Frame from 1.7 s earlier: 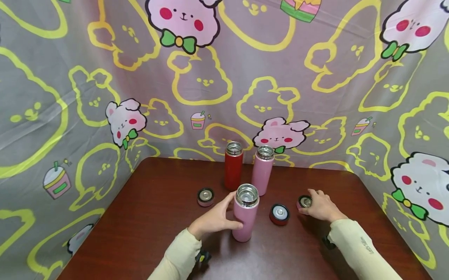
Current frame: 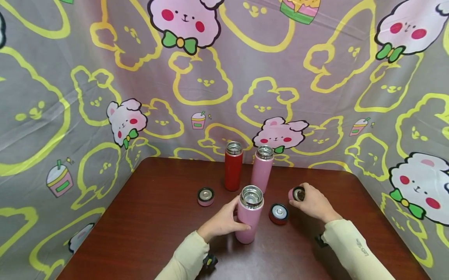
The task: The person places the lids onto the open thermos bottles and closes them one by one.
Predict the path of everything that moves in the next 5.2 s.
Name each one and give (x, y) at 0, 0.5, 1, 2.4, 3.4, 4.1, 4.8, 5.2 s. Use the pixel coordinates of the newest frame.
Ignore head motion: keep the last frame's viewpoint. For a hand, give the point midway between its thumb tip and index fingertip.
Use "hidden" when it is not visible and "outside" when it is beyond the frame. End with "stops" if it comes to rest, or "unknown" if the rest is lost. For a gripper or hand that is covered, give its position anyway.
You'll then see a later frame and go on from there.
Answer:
pink thermos lid with steel top: (297, 194) (289, 192) (287, 190) (285, 189) (286, 184) (276, 188) (261, 189) (261, 188)
right hand: (295, 196) (284, 192) (284, 189) (283, 189) (287, 187) (277, 184) (262, 184) (260, 183)

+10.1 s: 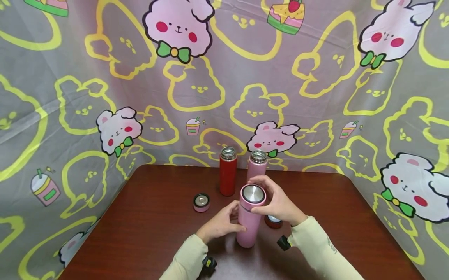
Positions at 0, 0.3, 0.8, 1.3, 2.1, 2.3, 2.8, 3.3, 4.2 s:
right hand: (250, 195) (250, 195) (253, 191) (251, 186) (252, 189) (253, 189) (254, 191) (254, 192) (256, 183)

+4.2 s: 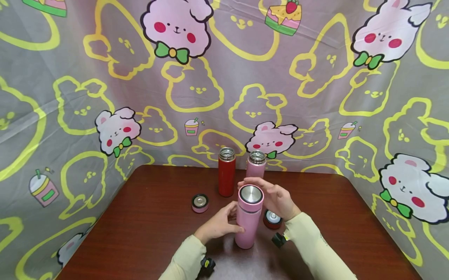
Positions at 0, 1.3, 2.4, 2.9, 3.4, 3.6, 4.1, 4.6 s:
right hand: (254, 185) (251, 191) (254, 194) (255, 197) (256, 189) (250, 189) (248, 193) (251, 194)

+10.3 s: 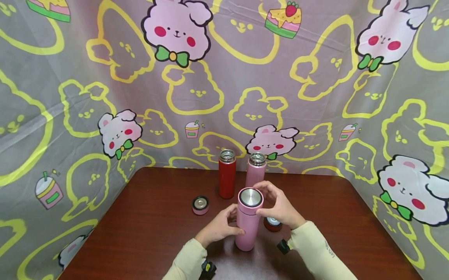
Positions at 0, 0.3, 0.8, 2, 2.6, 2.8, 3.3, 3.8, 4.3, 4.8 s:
right hand: (254, 199) (254, 196) (248, 192) (252, 194) (252, 196) (253, 196) (252, 196) (253, 198) (253, 199) (254, 195)

